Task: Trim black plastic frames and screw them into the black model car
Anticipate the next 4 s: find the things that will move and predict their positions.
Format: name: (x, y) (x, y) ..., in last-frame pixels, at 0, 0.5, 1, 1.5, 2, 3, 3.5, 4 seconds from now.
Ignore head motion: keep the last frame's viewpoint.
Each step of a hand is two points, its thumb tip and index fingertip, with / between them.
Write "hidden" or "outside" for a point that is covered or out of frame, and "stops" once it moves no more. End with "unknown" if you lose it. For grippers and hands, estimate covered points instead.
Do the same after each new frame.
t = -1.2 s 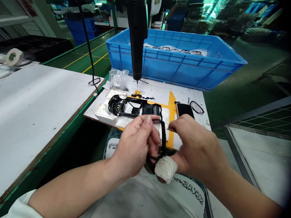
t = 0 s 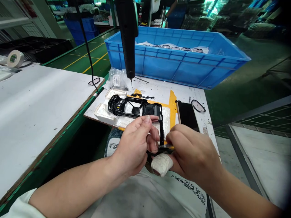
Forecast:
black plastic window frame with tinted pane: (156, 136) (152, 135) (151, 135) (148, 132) (153, 136) (147, 130) (151, 139) (168, 144)
red utility knife: (169, 147) (164, 149) (165, 132) (160, 147) (173, 129) (183, 154) hidden hidden
left hand: (154, 113)/(158, 118) (150, 116)/(155, 118) (146, 114)/(152, 115) (143, 113)/(151, 115) (149, 110)/(154, 113) (143, 108)/(149, 111) (144, 106)/(160, 109) (162, 112)/(178, 113)
right hand: (156, 152)/(171, 149) (155, 145)/(170, 148) (147, 149)/(169, 144) (147, 146)/(166, 151) (148, 151)/(174, 139) (165, 151)/(173, 143) unknown

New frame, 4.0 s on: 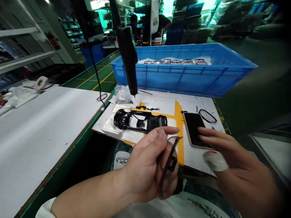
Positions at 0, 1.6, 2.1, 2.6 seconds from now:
black plastic window frame with tinted pane: (169, 165) hidden hidden (196, 132)

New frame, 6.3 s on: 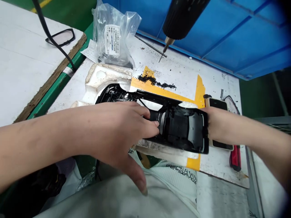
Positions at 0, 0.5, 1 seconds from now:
left hand: (143, 190)/(152, 137) (148, 182)/(143, 137) (154, 174)/(148, 136)

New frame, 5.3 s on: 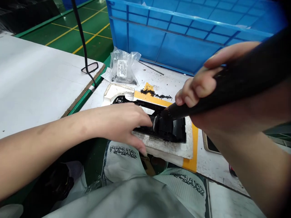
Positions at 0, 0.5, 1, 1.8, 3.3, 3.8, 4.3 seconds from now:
black electric screwdriver: (236, 79) (198, 92) (190, 91) (239, 19) hidden (205, 91) (195, 93)
left hand: (146, 150)/(153, 129) (145, 167)/(154, 134) (145, 166)/(155, 132) (150, 167)/(159, 128) (160, 124)/(158, 113) (147, 138)/(151, 102) (147, 139)/(152, 105)

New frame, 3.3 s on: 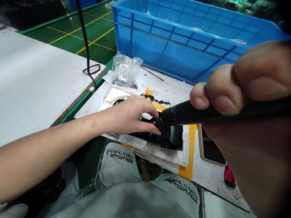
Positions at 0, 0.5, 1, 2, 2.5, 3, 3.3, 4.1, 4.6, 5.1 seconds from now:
black model car: (148, 124) (148, 124) (148, 124) (179, 148) outside hidden hidden (167, 143) (160, 140) (160, 138)
black electric screwdriver: hidden (202, 102) (193, 104) hidden hidden hidden hidden hidden hidden hidden
left hand: (157, 130)/(156, 119) (144, 143)/(150, 107) (144, 144)/(150, 110) (154, 183)/(208, 118) unknown

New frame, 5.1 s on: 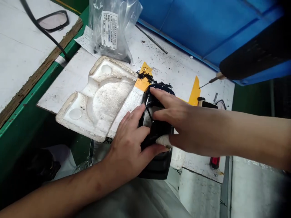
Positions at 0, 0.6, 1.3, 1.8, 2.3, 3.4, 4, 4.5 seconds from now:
black model car: (157, 130) (157, 137) stops
left hand: (168, 145)/(151, 138) (163, 148)/(149, 138) (149, 147)/(152, 131) (154, 151)/(153, 137) (156, 150)/(150, 132) (143, 190)/(146, 146) (141, 195)/(146, 151) unknown
right hand: (164, 138)/(158, 129) (167, 138)/(157, 118) (181, 173)/(172, 182) (194, 181)/(188, 191) (143, 208)/(148, 168) (158, 215)/(179, 160) (136, 200)/(155, 171) (149, 202)/(179, 162)

